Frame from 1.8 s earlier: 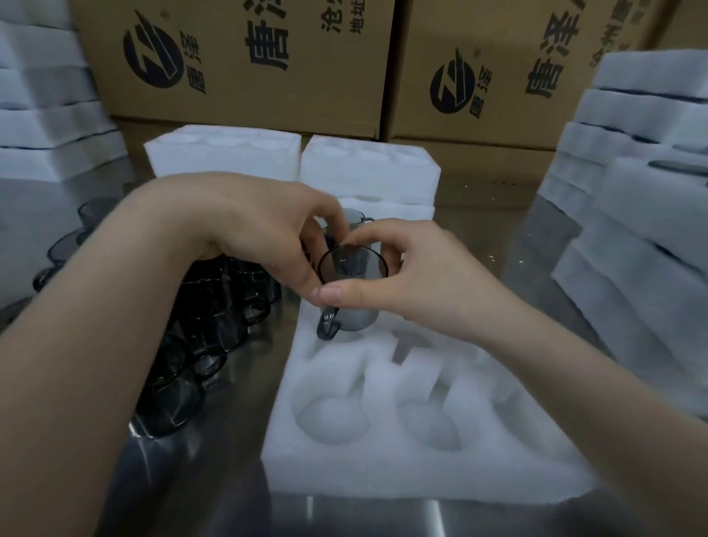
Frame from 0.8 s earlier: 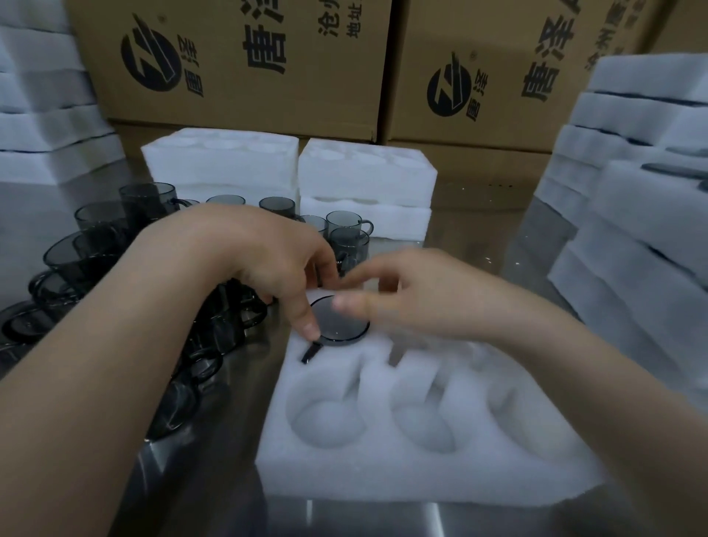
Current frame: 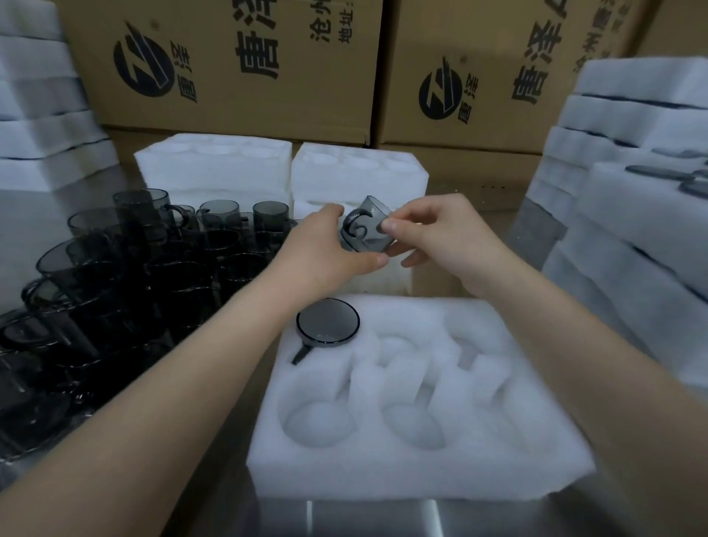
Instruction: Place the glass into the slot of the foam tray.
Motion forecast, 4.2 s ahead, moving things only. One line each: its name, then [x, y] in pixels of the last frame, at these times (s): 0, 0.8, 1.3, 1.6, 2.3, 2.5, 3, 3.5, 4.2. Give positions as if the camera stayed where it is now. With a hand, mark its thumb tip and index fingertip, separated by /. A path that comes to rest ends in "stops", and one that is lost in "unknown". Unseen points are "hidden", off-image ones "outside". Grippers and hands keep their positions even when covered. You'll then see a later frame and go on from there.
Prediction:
smoky gray glass cup with handle: [366, 226] [382, 253] [378, 232] [378, 243] [368, 206] [381, 217] [378, 248] [382, 231] [380, 230]
left hand: [388, 255]/[361, 219] [381, 291]/[376, 243] [383, 259]/[374, 225] [385, 261]/[374, 230] [382, 199]/[359, 203] [396, 237]/[371, 209] [393, 284]/[391, 234] [392, 262]/[390, 217] [399, 255]/[383, 213]
right hand: [382, 224]/[380, 231] [356, 238]/[393, 232] [395, 225]/[380, 208] [371, 239]/[380, 216] [398, 206]/[368, 208] [404, 210]/[389, 199] [382, 234]/[395, 227] [405, 214]/[378, 203] [420, 193]/[402, 203]

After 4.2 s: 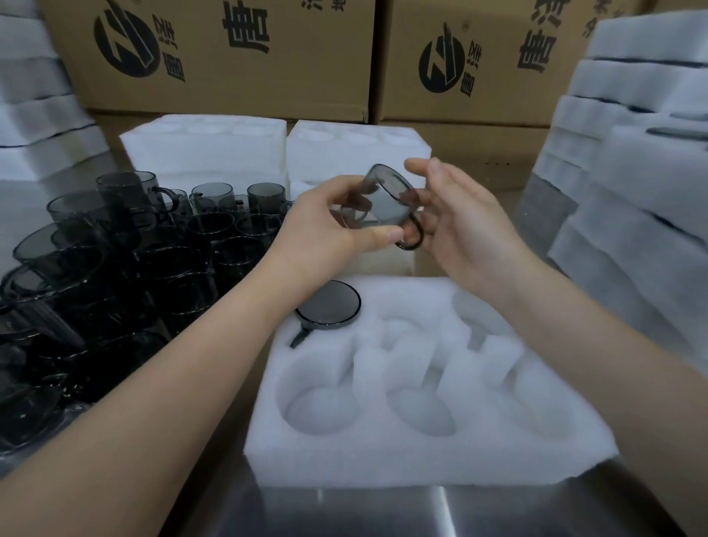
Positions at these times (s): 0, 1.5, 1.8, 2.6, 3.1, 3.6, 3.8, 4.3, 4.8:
smoky gray glass cup with handle: [381, 200] [368, 196] [364, 196] [373, 206] [386, 199] [407, 205] [397, 197] [412, 207] [398, 204]
left hand: [401, 231]/[383, 188] [393, 238]/[369, 186] [393, 230]/[372, 179] [394, 197]/[383, 184] [411, 231]/[391, 169] [414, 246]/[408, 171] [406, 245]/[398, 171] [414, 250]/[410, 179] [423, 240]/[400, 152]
right hand: [424, 165]/[404, 176] [393, 173]/[414, 232] [396, 182]/[399, 226] [427, 151]/[414, 211] [396, 181]/[370, 187] [422, 165]/[384, 188] [418, 159]/[361, 194] [417, 175]/[391, 192] [413, 171]/[378, 181]

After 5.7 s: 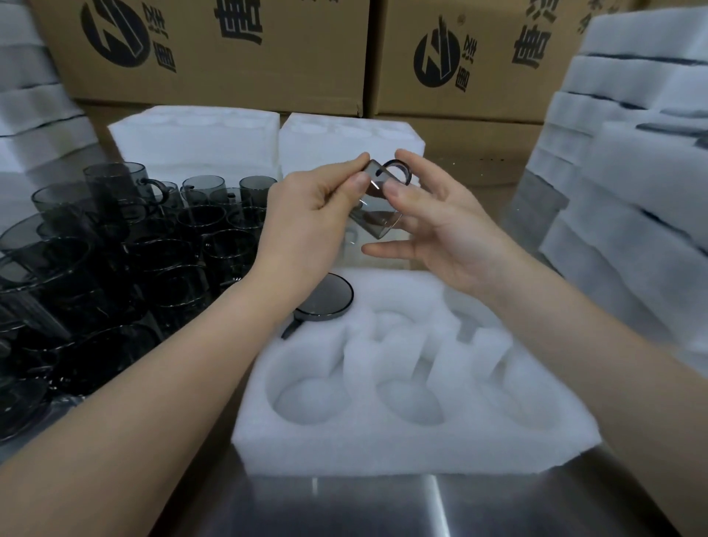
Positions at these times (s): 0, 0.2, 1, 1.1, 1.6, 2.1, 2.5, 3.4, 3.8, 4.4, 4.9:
smoky gray glass cup with handle: [374, 200] [393, 200] [397, 287] [401, 290] [400, 298] stops
dark tinted glass cup with handle: hidden hidden hidden hidden hidden [295, 234] [353, 197] [382, 210] [359, 195] [374, 213] [380, 220]
left hand: [359, 175]/[369, 152] [349, 179]/[357, 187] [352, 207]/[360, 218] [352, 207]/[360, 218] [368, 215]/[369, 229] [392, 245]/[386, 260] [377, 216]/[357, 227] [401, 246]/[394, 177] [391, 222]/[375, 183] [379, 251]/[378, 160] [379, 185]/[387, 210]
right hand: [384, 188]/[386, 163] [387, 209]/[393, 167] [388, 310]/[324, 280] [366, 304]/[323, 263] [406, 228]/[367, 243] [330, 242]/[310, 246] [367, 211]/[365, 215] [388, 161]/[401, 193] [369, 208]/[373, 181] [390, 173]/[376, 178] [396, 150]/[389, 190]

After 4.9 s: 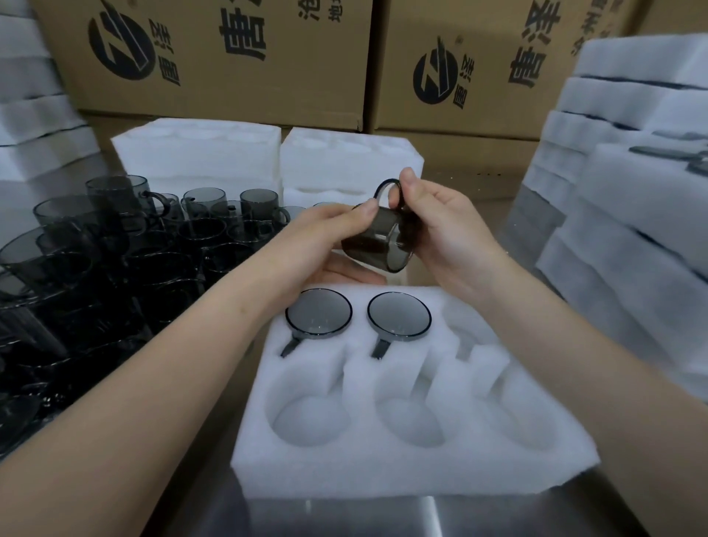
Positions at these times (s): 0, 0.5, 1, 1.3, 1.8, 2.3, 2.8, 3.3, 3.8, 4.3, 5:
dark tinted glass cup with handle: [379, 237] [353, 227] [340, 202] [361, 218] [359, 208] [367, 213] [385, 216] [381, 221] [396, 215] [372, 230] [396, 217]
left hand: [379, 203]/[387, 227] [380, 248]/[361, 188] [361, 227]/[330, 177] [379, 251]/[368, 188] [380, 246]/[360, 180] [383, 249]/[371, 162] [400, 254]/[386, 177] [395, 253]/[389, 176] [385, 256]/[402, 167] [388, 253]/[378, 169] [402, 257]/[406, 151]
right hand: [396, 169]/[389, 209] [367, 200]/[403, 243] [376, 210]/[375, 175] [356, 231]/[367, 195] [383, 204]/[367, 183] [380, 181]/[383, 199] [358, 218]/[374, 204] [390, 179]/[373, 203] [409, 163]/[351, 196] [365, 197]/[352, 228] [393, 164]/[342, 189]

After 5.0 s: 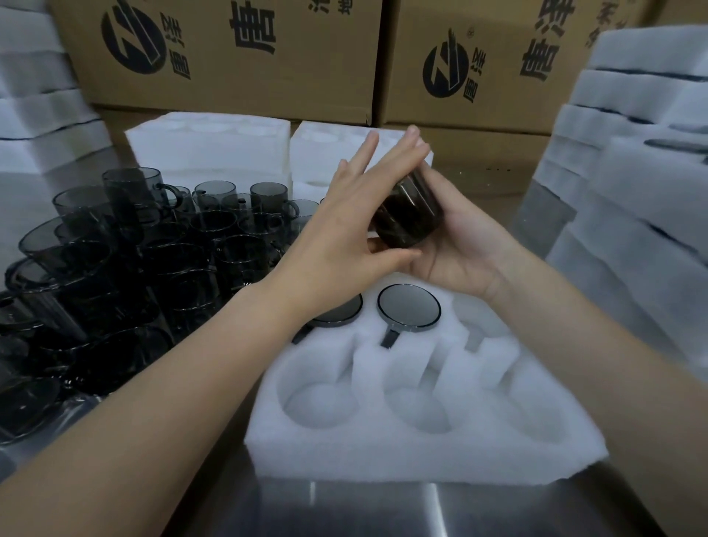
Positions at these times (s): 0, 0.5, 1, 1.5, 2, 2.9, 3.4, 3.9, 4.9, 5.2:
dark tinted glass cup with handle: [406, 209] [388, 214] [381, 208] [393, 203] [450, 204] [488, 298] [479, 310] stops
smoky gray glass cup with handle: hidden hidden hidden hidden hidden [338, 212] [338, 212] [338, 215] [375, 226] [389, 229]
left hand: [412, 249]/[417, 143] [401, 241]/[382, 156] [388, 239]/[392, 179] [410, 235]/[404, 168] [369, 231]/[385, 182] [381, 255]/[375, 276] [379, 253]/[363, 277] [381, 254]/[369, 277] [391, 253]/[374, 210] [394, 265]/[386, 211]
right hand: [403, 156]/[353, 181] [392, 176]/[377, 197] [393, 184]/[363, 193] [408, 173]/[373, 193] [457, 186]/[426, 171] [483, 339]/[445, 277] [478, 353]/[451, 300] [350, 234]/[338, 208] [368, 236]/[373, 198] [386, 186]/[401, 204]

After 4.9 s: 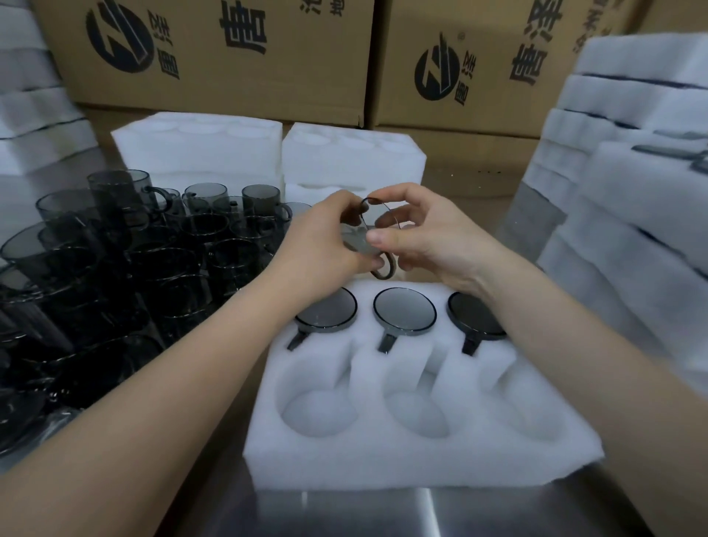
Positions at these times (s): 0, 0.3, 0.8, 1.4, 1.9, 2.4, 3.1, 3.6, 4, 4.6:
smoky gray glass cup with handle: [371, 230] [384, 234] [373, 219] [351, 198] [356, 213] [366, 209] [384, 198] [388, 198] [394, 201] [386, 215]
left hand: [385, 257]/[369, 213] [389, 269]/[381, 215] [401, 247]/[358, 215] [388, 219]/[354, 165] [353, 166]/[356, 214] [361, 178]/[368, 183] [411, 214]/[389, 169] [402, 222]/[382, 160] [405, 238]/[387, 172] [414, 242]/[385, 148]
right hand: [363, 240]/[368, 202] [381, 190]/[395, 208] [363, 224]/[368, 193] [380, 199]/[381, 223] [386, 180]/[371, 202] [376, 191]/[359, 183] [407, 158]/[374, 160] [401, 162]/[367, 189] [417, 159]/[381, 176] [390, 173]/[362, 187]

